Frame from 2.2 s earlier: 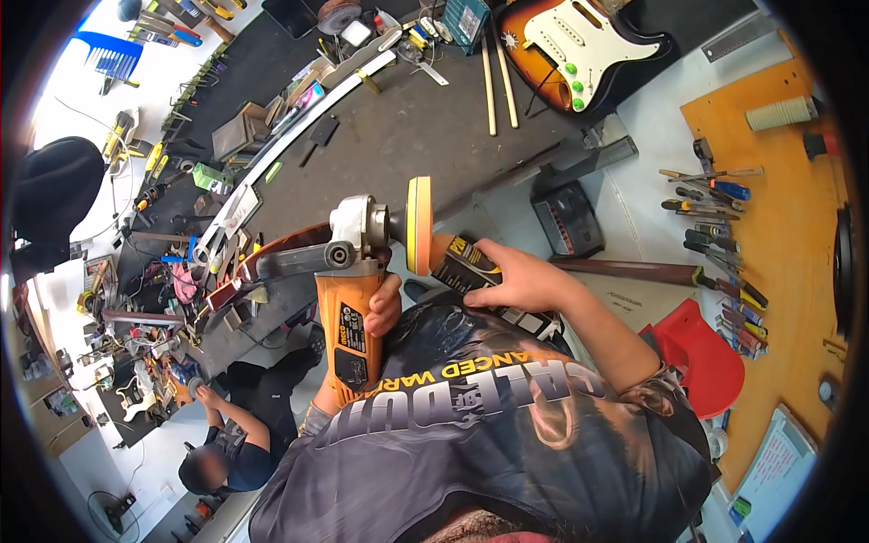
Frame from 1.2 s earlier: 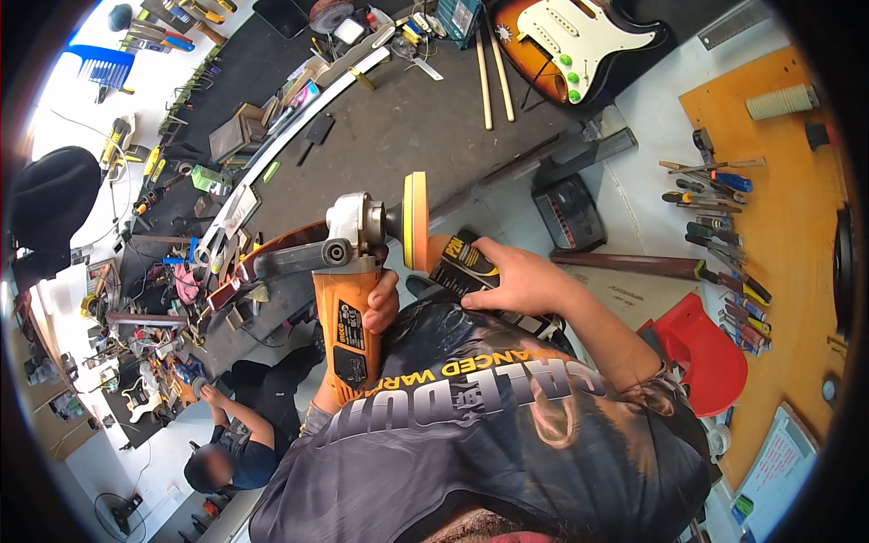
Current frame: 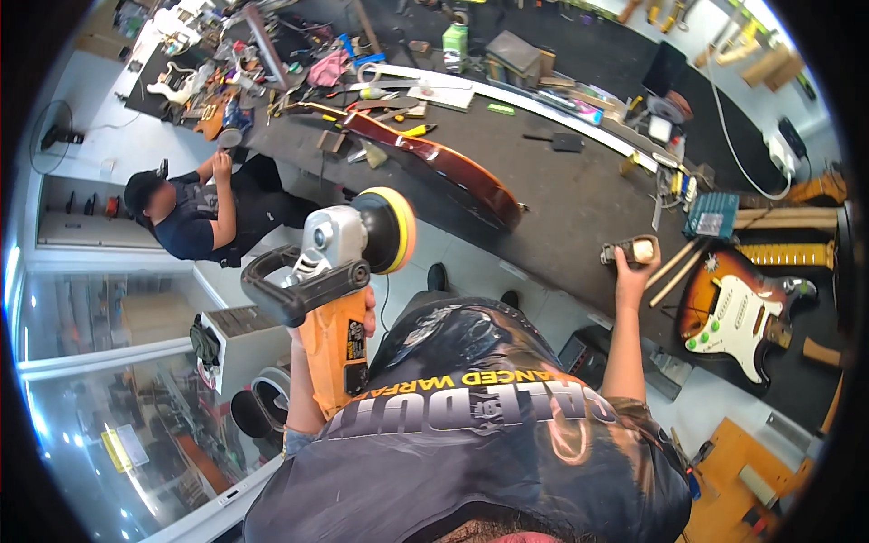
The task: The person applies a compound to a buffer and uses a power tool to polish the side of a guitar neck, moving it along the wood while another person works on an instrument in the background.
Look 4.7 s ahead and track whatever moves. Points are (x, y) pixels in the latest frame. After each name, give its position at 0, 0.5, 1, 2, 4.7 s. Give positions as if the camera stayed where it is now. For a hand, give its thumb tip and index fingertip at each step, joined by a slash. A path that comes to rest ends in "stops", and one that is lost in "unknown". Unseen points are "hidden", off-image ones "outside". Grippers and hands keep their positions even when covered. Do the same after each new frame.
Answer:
orange and silver power polisher: (334, 288) (314, 205) (334, 199) (351, 202) (352, 200)
dark red electric guitar: (434, 160) (434, 160) (431, 179) hidden (445, 191)
left hand: (278, 293)/(358, 275) (281, 186)/(342, 201) (323, 202)/(335, 179) (337, 198)/(348, 184) (331, 190)/(362, 188)
right hand: (617, 248)/(652, 240) (503, 200)/(523, 167) (448, 190)/(459, 154) unknown

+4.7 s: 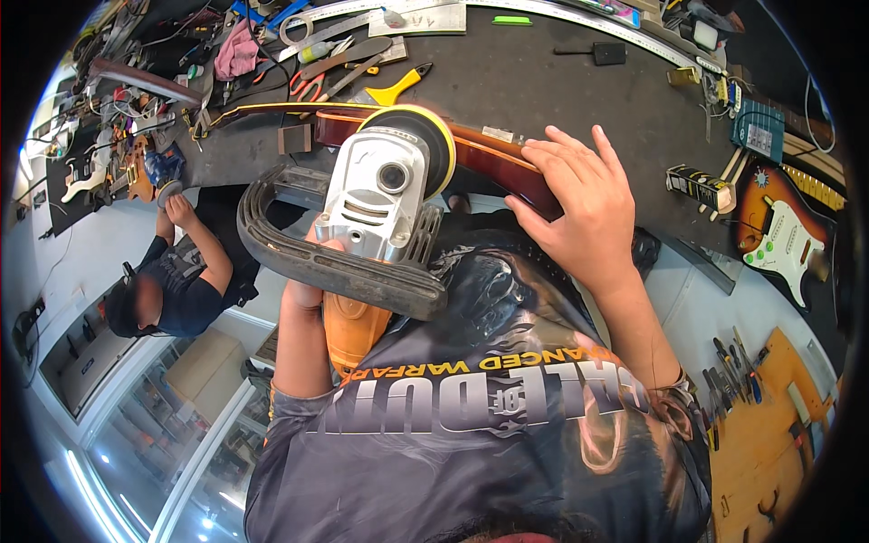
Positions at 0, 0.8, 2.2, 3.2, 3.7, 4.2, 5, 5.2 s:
orange and silver power polisher: (364, 233) (369, 232) (372, 251) (374, 253) (380, 244) (379, 254) (384, 241) (375, 234)
left hand: (334, 246)/(362, 201) (344, 248)/(365, 205) (320, 253)/(371, 223) (329, 256)/(367, 223) (336, 253)/(365, 219) (350, 261)/(355, 220) (358, 250)/(364, 211) (358, 246)/(367, 208)

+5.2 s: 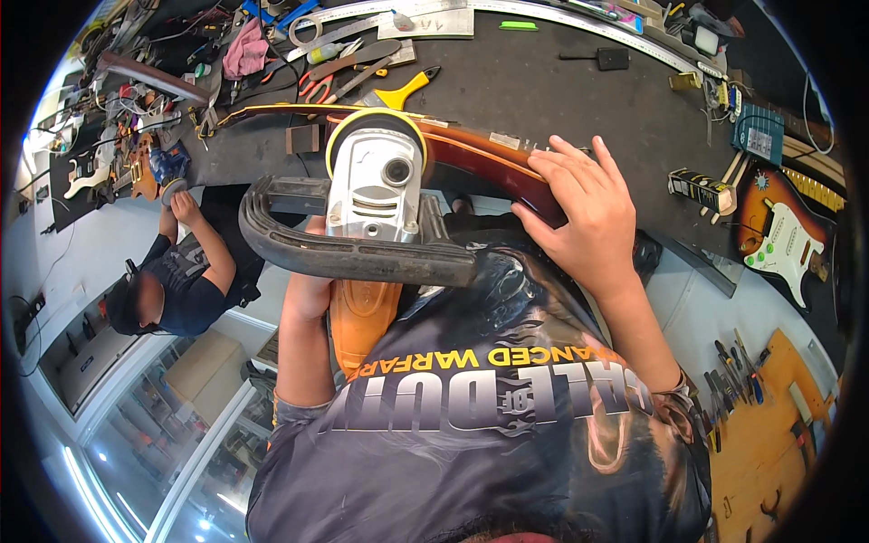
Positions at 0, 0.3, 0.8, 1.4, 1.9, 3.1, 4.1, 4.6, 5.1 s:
orange and silver power polisher: (371, 228) (387, 236) (387, 231) (392, 231) (383, 228) (395, 233) (365, 230) (397, 232) (403, 242)
dark red electric guitar: (463, 151) (463, 150) (469, 151) (476, 152) (490, 154) (469, 151) (454, 143) (469, 145) (484, 148)
left hand: (352, 239)/(363, 203) (368, 242)/(371, 201) (360, 238)/(366, 204) (355, 231)/(379, 199) (365, 239)/(398, 202) (373, 238)/(368, 209) (349, 245)/(353, 213) (373, 234)/(372, 200) (380, 244)/(383, 199)

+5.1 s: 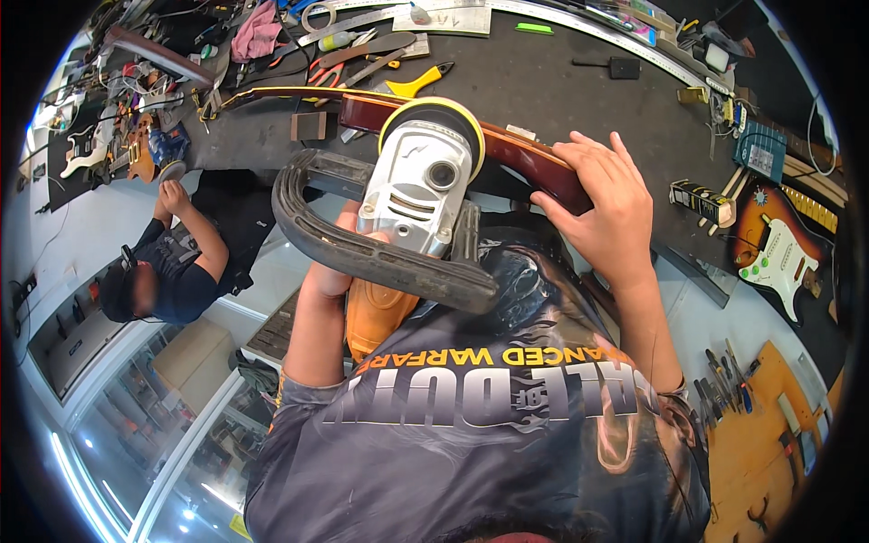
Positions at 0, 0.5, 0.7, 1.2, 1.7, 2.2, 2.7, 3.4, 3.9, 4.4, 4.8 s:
orange and silver power polisher: (403, 232) (407, 234) (403, 222) (406, 229) (400, 229) (339, 231) (380, 217) (385, 208) (402, 228) (431, 266) (445, 276)
dark red electric guitar: (492, 143) (503, 152) (471, 138) (478, 139) (489, 145) (475, 138) (491, 143) (513, 154) (537, 174) (557, 183) (452, 134)
left hand: (380, 233)/(384, 188) (384, 237)/(393, 190) (386, 230)/(376, 200) (387, 233)/(378, 196) (375, 230)/(385, 189) (288, 238)/(379, 202) (338, 217)/(366, 197) (347, 201)/(412, 181) (360, 218)/(429, 193) (404, 273)/(428, 212) (399, 277)/(463, 229)
right hand: (547, 193)/(561, 151) (548, 194)/(562, 151) (548, 194)/(562, 151) (549, 193)/(563, 150) (548, 194)/(562, 153) (574, 208)/(585, 160) (574, 213)/(602, 172) (567, 214)/(596, 175) (564, 215)/(592, 172) stops

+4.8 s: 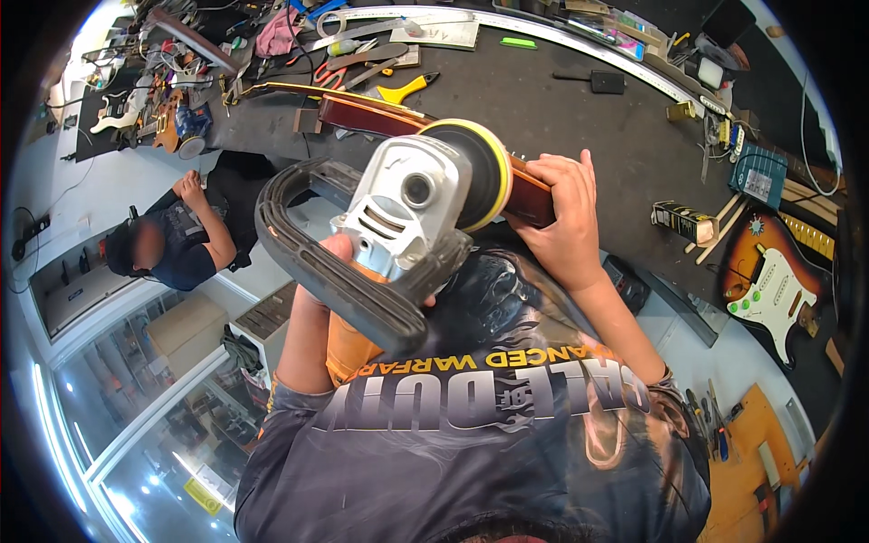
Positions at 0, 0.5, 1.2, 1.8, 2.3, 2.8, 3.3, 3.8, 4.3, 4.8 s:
orange and silver power polisher: (376, 250) (344, 221) (371, 227) (371, 232) (373, 234) (316, 237) (349, 213) (361, 215) (376, 228) (430, 257)
dark red electric guitar: (405, 129) (459, 152) (396, 118) (392, 119) (386, 120) (443, 147) (472, 151) (479, 164) (491, 176) (400, 126)
left hand: (328, 239)/(406, 214) (299, 213)/(379, 197) (329, 218)/(409, 195) (330, 219)/(398, 194) (328, 226)/(384, 203) (257, 233)/(364, 208) (286, 212)/(390, 198) (300, 216)/(406, 200) (321, 224)/(375, 204) (388, 259)/(402, 232)
right hand: (506, 212)/(531, 168) (511, 208)/(534, 165) (508, 210)/(531, 168) (510, 209)/(532, 166) (510, 209)/(533, 164) (516, 209)/(539, 165) (519, 200)/(556, 163) (510, 202)/(545, 167) (506, 207)/(538, 169) (506, 207)/(532, 169)

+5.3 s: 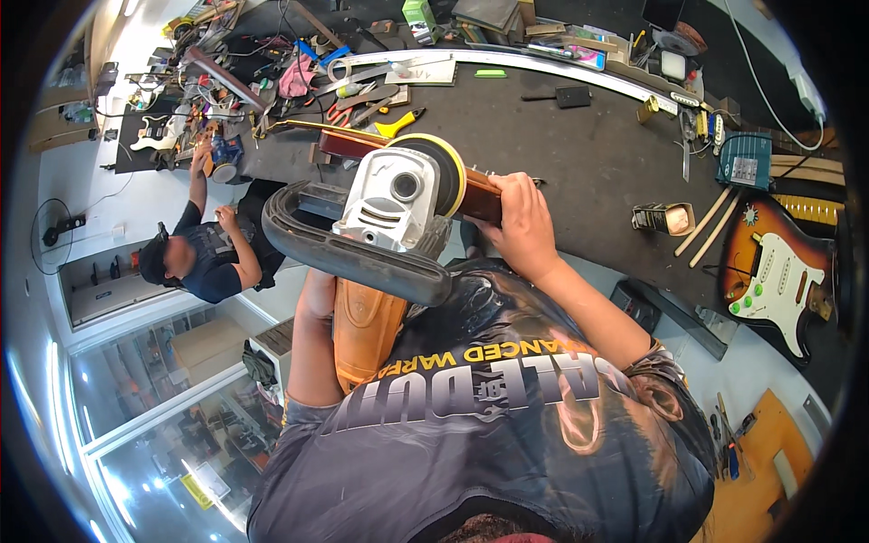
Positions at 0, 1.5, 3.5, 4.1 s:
orange and silver power polisher: (376, 240) (325, 196) (337, 200) (342, 204)
dark red electric guitar: (470, 193) (394, 154) (420, 162) (406, 158)
left hand: (341, 243)/(370, 230) (304, 204)/(334, 190) (307, 187)/(364, 189) (328, 204)/(347, 191)

